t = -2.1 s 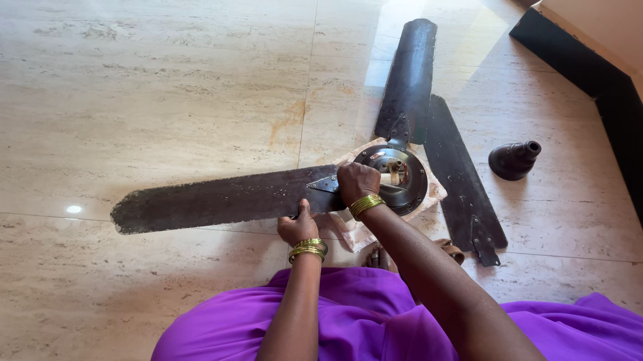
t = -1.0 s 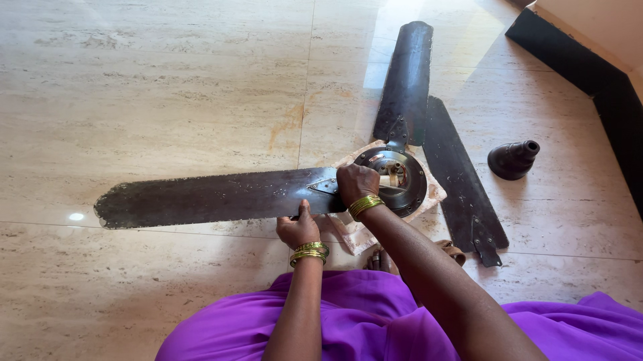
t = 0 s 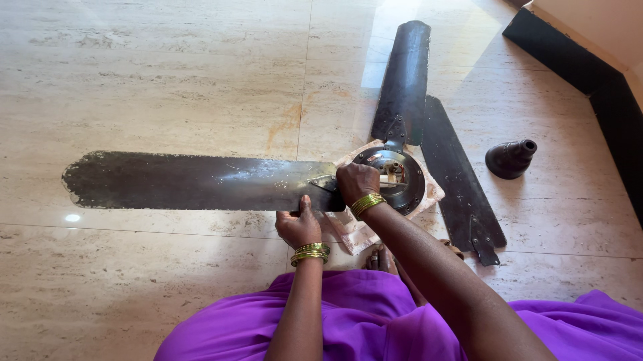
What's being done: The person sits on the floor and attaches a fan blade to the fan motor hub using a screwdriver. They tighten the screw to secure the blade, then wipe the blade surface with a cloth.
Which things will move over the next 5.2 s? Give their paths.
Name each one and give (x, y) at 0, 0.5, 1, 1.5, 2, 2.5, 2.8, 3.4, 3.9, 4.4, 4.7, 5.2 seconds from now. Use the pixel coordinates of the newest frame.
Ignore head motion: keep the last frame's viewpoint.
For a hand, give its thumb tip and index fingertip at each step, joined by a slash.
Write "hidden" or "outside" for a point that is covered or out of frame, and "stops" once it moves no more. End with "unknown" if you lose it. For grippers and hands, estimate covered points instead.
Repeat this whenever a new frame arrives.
dark fan blade with chipped edges: (206, 183) (209, 186) (207, 184) (219, 197) (218, 194) (216, 200) stops
small dark-handled screwdriver: hidden hidden hidden hidden (370, 144) (368, 153) (363, 167) (362, 170) (360, 171) (359, 170) stops
right hand: (347, 176)/(349, 180) (346, 178)/(348, 181) (346, 178)/(349, 181) (347, 178)/(348, 182) (362, 150)/(357, 136) (362, 153)/(367, 140) (360, 164)/(364, 154) (358, 169)/(364, 159) (355, 169)/(364, 162) (360, 170)/(360, 152) (354, 168)/(359, 152) (361, 166)/(359, 152)

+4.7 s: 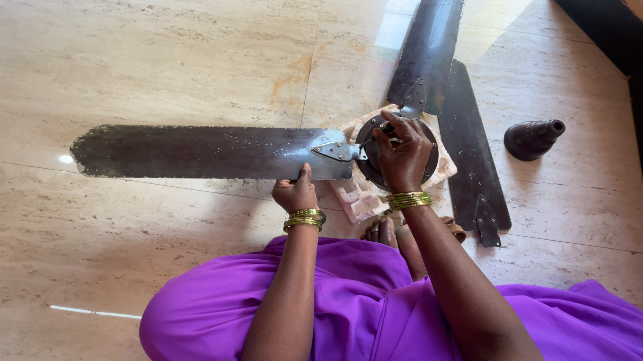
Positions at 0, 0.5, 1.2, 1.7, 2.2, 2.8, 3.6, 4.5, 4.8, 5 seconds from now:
dark fan blade with chipped edges: (216, 152) (215, 153) (217, 148) (218, 148) (220, 149) (222, 150) (228, 160) (222, 156) stops
small dark-handled screwdriver: (380, 131) (380, 129) hidden hidden hidden hidden hidden hidden hidden (438, 157)
right hand: (376, 131)/(384, 113) (383, 129)/(384, 113) (370, 136)/(372, 141) (365, 136)/(367, 143) (364, 136)/(369, 142) (360, 138)/(364, 142) (359, 138)/(365, 143) (360, 142)/(365, 148) (362, 141)/(368, 148) (376, 145)/(386, 135)

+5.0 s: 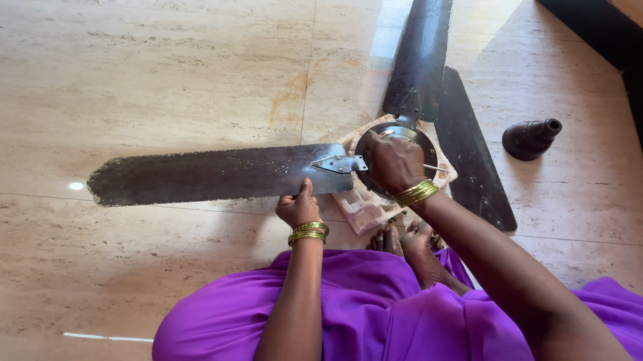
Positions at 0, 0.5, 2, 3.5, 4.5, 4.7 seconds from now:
dark fan blade with chipped edges: (225, 174) (247, 184) (258, 179) (542, 139) (488, 141) (487, 142)
left hand: (305, 175)/(303, 197) (303, 180)/(303, 198) (297, 175)/(294, 186) (351, 189)/(346, 178) (343, 199)/(337, 193) (344, 200)/(337, 195)
right hand: (367, 158)/(376, 148) (431, 213)/(428, 210) (450, 174)/(451, 177) (512, 191)/(513, 202) (488, 214)/(497, 217) (490, 214)/(503, 215)

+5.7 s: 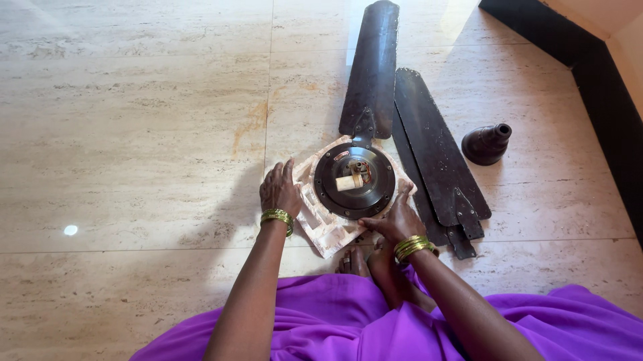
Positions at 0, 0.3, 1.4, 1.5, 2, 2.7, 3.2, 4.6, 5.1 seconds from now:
dark fan blade: (372, 72) (372, 72) (338, 63) (342, 66) (323, 62) (262, 71) (256, 70) stops
round black fan motor hub: (355, 180) (352, 179) (346, 174) (347, 176) (342, 167) (342, 154) (335, 149) stops
white foam packing block: (347, 199) (343, 195) (341, 193) (342, 195) (339, 186) (340, 172) (341, 167) (333, 168) (333, 168)
left hand: (299, 187)/(290, 158) (298, 186)/(291, 165) (294, 189)/(283, 173) (294, 191)/(284, 175) (289, 186)/(282, 172) (307, 197)/(293, 191) (308, 196)/(296, 191) (279, 192)/(263, 185) (265, 210)/(255, 202)
right hand: (359, 223)/(415, 182) (352, 225)/(407, 181) (353, 219)/(406, 182) (351, 220)/(404, 186) (349, 209)/(394, 172) (370, 185)/(385, 137) (390, 197)/(389, 193) (360, 138)/(351, 133) (332, 161)/(328, 159)

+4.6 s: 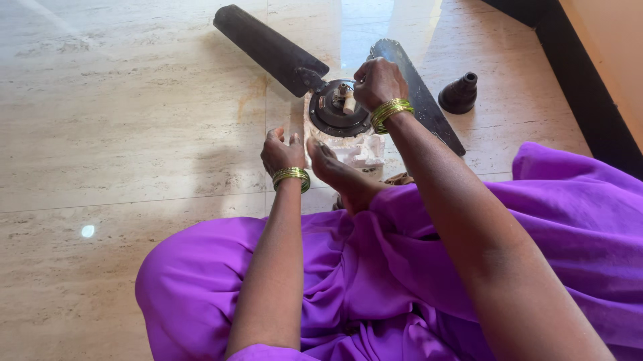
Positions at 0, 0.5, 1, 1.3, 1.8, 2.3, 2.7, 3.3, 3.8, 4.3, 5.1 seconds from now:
dark fan blade: (271, 50) (271, 50) (271, 50) (271, 50) (271, 50) (271, 50) (271, 50) (271, 50) (274, 49) (270, 47) (216, 106)
round black fan motor hub: (341, 108) (341, 108) (341, 108) (341, 108) (341, 108) (341, 108) (341, 108) (341, 108) (341, 108) (344, 109) (331, 117)
left hand: (295, 135)/(281, 130) (283, 147)/(274, 142) (306, 160)/(300, 157) (311, 153)/(305, 150) (305, 153)/(299, 150) (316, 155)/(306, 151) (318, 160)/(311, 155) (298, 112)/(291, 109) (287, 93)/(277, 103) (293, 95)/(290, 98) (271, 133)/(270, 140)
right hand: (364, 85)/(356, 81) (340, 108)/(337, 108) (337, 141)/(347, 140) (345, 137)/(380, 124) (337, 148)/(384, 113) (341, 160)/(383, 118) (343, 158)/(384, 116) (349, 156)/(388, 111) (352, 157)/(390, 110) (353, 157)/(390, 113) (367, 154)/(368, 99)

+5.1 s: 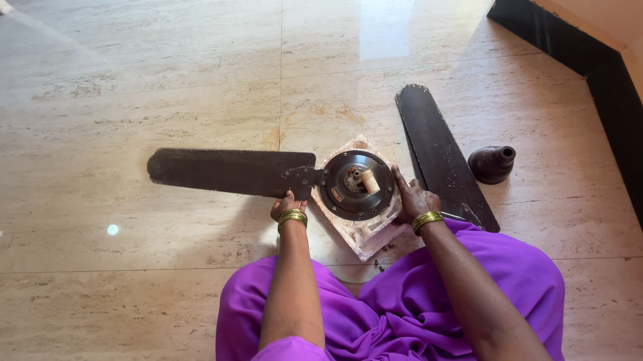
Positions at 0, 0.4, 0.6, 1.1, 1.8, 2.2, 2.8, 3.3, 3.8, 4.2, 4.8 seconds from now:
dark fan blade: (233, 171) (227, 191) (227, 201) (231, 212) (231, 208) (231, 208) (229, 208) (229, 206) (227, 205) stops
small dark-handled screwdriver: (449, 216) (449, 216) (449, 216) (449, 216) (381, 214) (362, 214) (355, 199) (351, 196) (346, 194) (342, 192) (339, 193)
left hand: (290, 190)/(290, 198) (292, 208)/(290, 212) (293, 212)/(293, 218) (299, 218)/(298, 222) (280, 201)/(276, 199) (285, 196)/(281, 194) (282, 202)/(261, 214) (276, 204)/(267, 226) stops
right hand: (395, 222)/(395, 164) (397, 209)/(391, 165) (399, 215)/(390, 167) (413, 206)/(397, 173) (378, 226)/(364, 208) (357, 220)/(355, 209) (352, 200)/(354, 192) (353, 194)/(353, 187) (348, 196)/(351, 187) (343, 193)/(346, 185) (339, 195)/(342, 187)

